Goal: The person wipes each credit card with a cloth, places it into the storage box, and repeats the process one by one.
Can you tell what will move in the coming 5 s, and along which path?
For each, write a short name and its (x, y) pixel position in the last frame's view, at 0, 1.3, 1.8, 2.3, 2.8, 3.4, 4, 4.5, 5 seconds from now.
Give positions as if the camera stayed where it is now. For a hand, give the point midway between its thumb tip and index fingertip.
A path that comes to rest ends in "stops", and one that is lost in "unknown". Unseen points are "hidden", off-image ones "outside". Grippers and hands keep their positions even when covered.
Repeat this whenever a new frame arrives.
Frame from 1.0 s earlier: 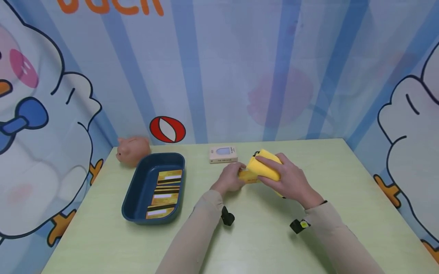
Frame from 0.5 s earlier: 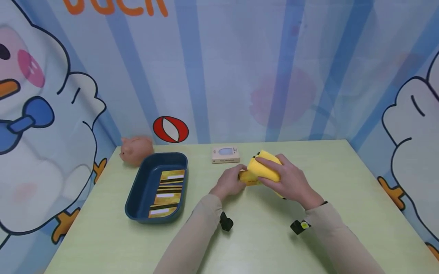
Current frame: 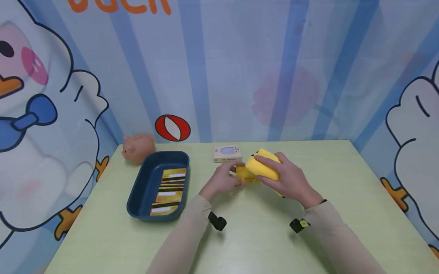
gold credit card: (248, 174) hidden (236, 170) (236, 171) (235, 170) (234, 171) (236, 175) (239, 175) (239, 176)
yellow cloth: (264, 165) (246, 171) (250, 171) (258, 171) (263, 171) (271, 165) (267, 164) (263, 164) (258, 164)
left hand: (241, 171) (241, 168) (235, 166) (231, 164) (228, 163) (226, 166) (229, 171) (234, 175) (233, 171)
right hand: (254, 166) (237, 173) (241, 173) (248, 173) (253, 173) (259, 166) (256, 166) unknown

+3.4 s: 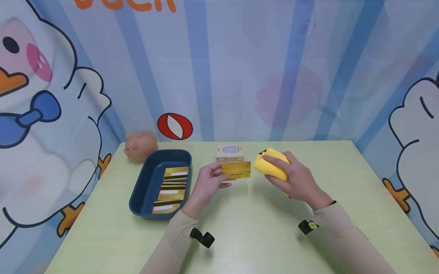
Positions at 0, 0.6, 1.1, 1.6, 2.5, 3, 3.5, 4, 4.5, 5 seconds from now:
gold credit card: (236, 170) (238, 174) (241, 174) (241, 176) hidden hidden (234, 173) (234, 174) (231, 174) (219, 173)
yellow cloth: (273, 164) (270, 164) (265, 164) (260, 163) (242, 173) (244, 175) (250, 174) (258, 174) (264, 170) (282, 169)
left hand: (228, 165) (231, 170) (236, 174) (235, 170) (236, 169) (235, 169) (231, 169) (230, 169) (226, 169) (214, 167)

